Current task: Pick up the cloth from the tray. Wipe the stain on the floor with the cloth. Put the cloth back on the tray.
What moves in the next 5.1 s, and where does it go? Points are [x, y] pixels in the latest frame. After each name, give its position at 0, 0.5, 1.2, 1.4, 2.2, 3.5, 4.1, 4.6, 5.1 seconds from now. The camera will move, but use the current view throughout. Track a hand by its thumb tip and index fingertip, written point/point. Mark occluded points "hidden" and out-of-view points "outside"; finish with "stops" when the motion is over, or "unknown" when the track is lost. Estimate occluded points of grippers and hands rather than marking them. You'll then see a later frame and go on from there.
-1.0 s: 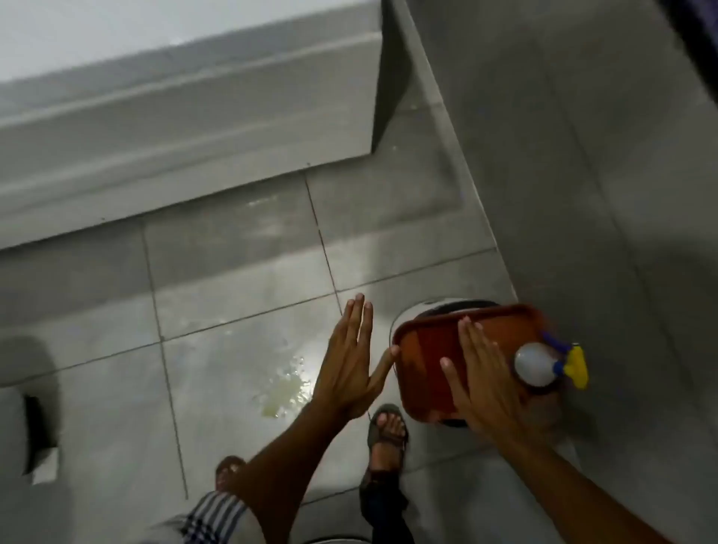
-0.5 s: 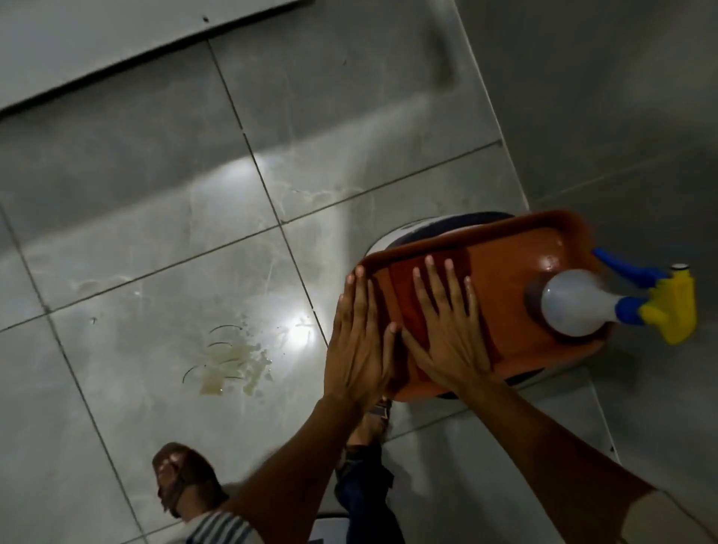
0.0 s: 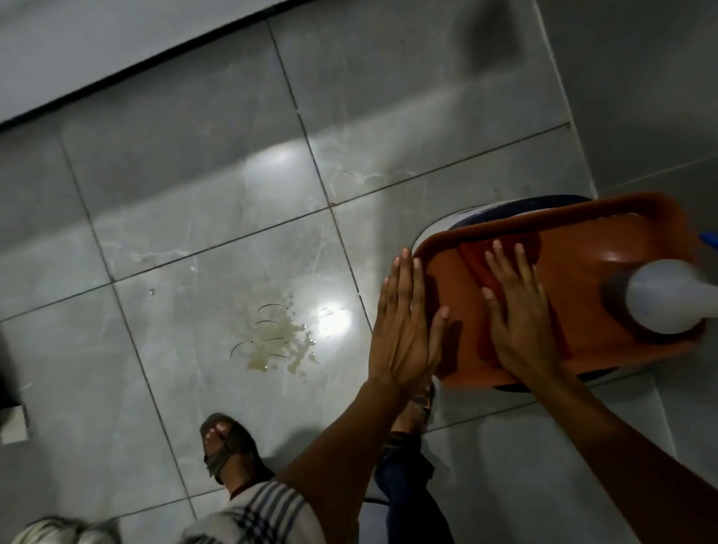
red folded cloth: [514, 301] [374, 329] [275, 326] [263, 336] [297, 345] [326, 322] [326, 308] [317, 367] [331, 368]
left hand: [440, 303]/[409, 258] [246, 348]/[218, 317] [217, 351]/[198, 330] [214, 350]/[197, 330] [208, 351]/[196, 329] [207, 352]/[190, 331] [208, 352]/[192, 331] [183, 359]/[173, 336] [232, 382]/[223, 350]
right hand: [488, 286]/[494, 247] [376, 334]/[377, 310] [254, 328]/[270, 297] [243, 346]/[241, 319] [278, 346]/[288, 320] [308, 321]/[321, 293] [306, 304]/[320, 278] [310, 378]/[296, 355] [327, 361]/[338, 324]

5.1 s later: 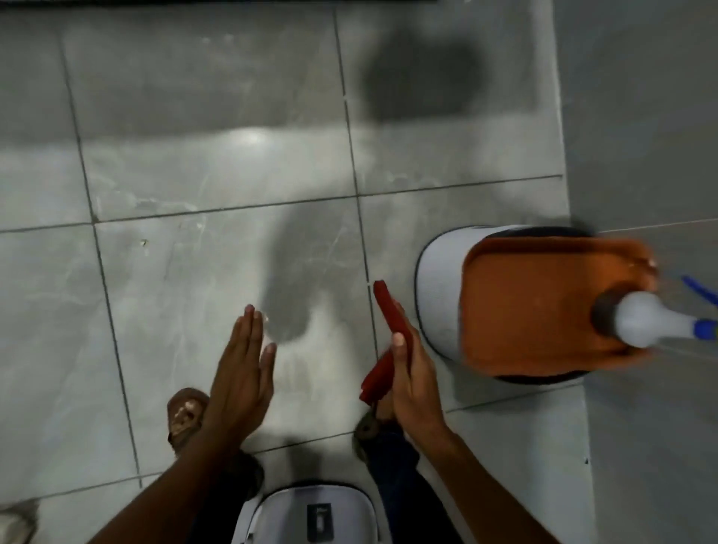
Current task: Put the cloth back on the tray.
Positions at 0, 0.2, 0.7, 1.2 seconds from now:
red folded cloth: [390, 340] [532, 350] [540, 304] [561, 296]
left hand: [271, 345]/[253, 314] [378, 328]/[359, 287] [485, 306]/[470, 263] [512, 267]/[500, 210]
right hand: [398, 331]/[396, 302] [549, 342]/[558, 307] [506, 292]/[532, 264] [534, 294]/[547, 248]

